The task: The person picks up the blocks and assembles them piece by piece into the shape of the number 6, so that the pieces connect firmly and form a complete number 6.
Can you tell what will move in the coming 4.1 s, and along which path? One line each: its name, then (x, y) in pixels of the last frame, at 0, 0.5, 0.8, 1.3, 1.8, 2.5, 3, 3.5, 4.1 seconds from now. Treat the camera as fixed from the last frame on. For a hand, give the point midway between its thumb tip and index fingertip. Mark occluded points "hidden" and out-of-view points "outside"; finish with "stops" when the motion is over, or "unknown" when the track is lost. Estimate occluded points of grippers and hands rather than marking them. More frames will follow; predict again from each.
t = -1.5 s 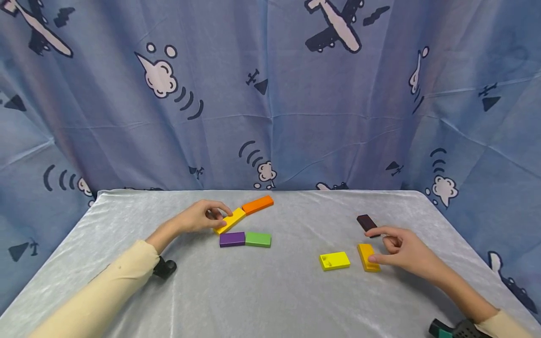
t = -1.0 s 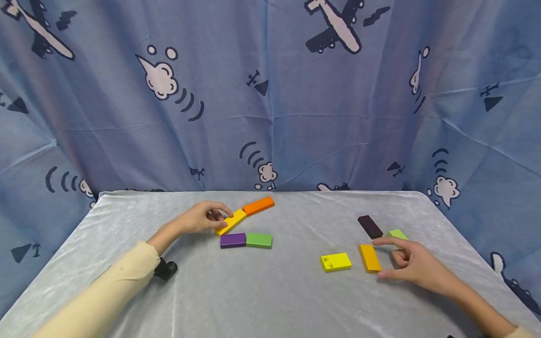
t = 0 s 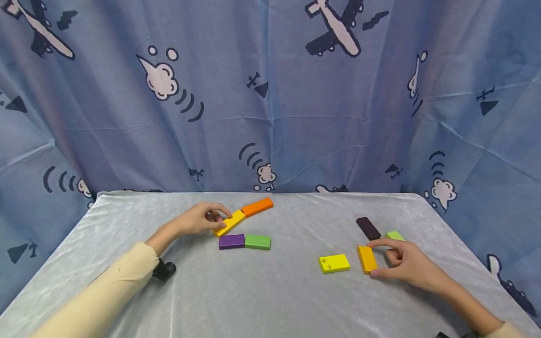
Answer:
amber rectangular block: (368, 259) (364, 252) (355, 248) (333, 248) (312, 254) (283, 261) (273, 264) (268, 264) (267, 263)
right hand: (377, 258) (374, 251) (365, 248) (344, 249) (322, 255) (293, 261) (282, 265) (278, 263) (276, 263)

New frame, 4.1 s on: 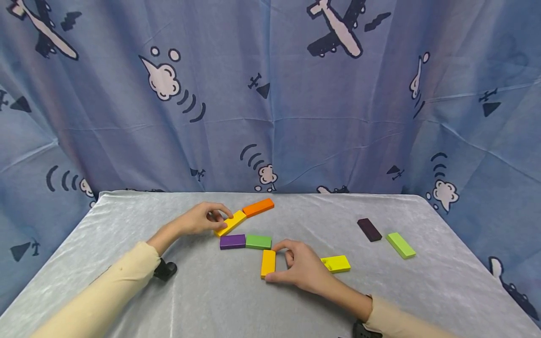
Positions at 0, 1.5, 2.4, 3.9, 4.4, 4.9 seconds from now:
right hand: (277, 264) (281, 263) (289, 259) (363, 256) (355, 260) (349, 263)

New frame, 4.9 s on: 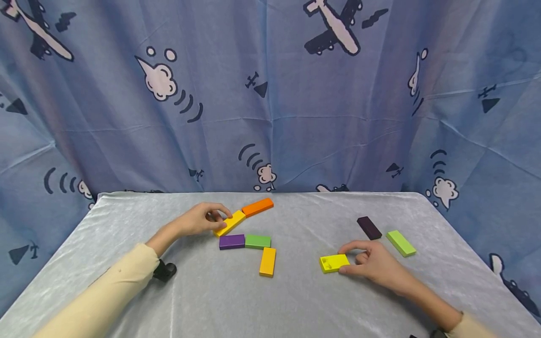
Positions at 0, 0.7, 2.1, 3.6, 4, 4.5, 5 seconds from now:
bright yellow block with a small print: (335, 263) (327, 259) (301, 257) (261, 275) (252, 284) (248, 286) (247, 286)
right hand: (348, 262) (342, 259) (316, 255) (275, 273) (266, 281) (260, 284) (259, 284)

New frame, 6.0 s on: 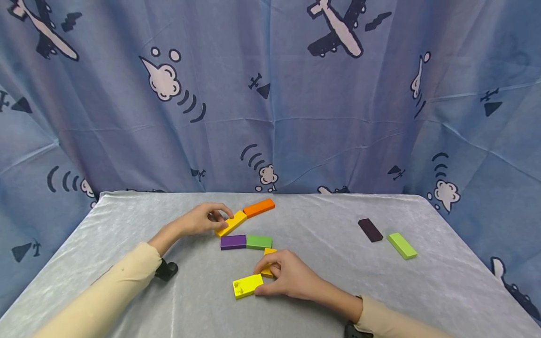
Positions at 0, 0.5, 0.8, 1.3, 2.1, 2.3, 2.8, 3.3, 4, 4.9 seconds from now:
right hand: (263, 284) (263, 284) (266, 279) (296, 263) (362, 244) (371, 240) (391, 234) (406, 234) (415, 242) (411, 239)

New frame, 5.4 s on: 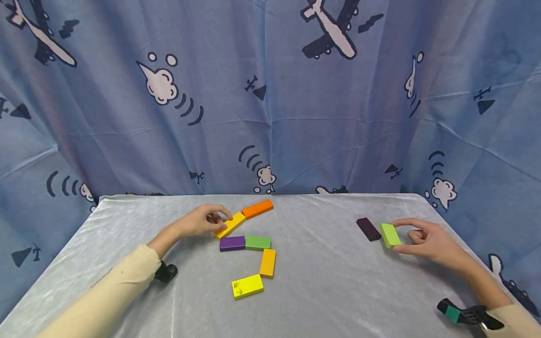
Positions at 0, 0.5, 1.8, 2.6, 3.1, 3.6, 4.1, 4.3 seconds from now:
lime green rectangular block: (390, 236) (376, 235) (321, 238) (285, 247) (263, 253) (243, 261) (227, 269) (223, 272)
right hand: (401, 235) (387, 235) (333, 238) (295, 247) (273, 254) (253, 260) (237, 268) (234, 271)

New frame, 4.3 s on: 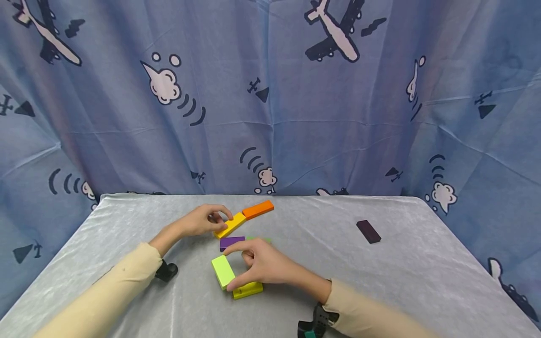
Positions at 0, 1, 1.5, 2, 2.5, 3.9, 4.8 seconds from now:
right hand: (234, 271) (225, 277) (225, 278) (224, 277) (225, 275) (228, 269) (235, 263)

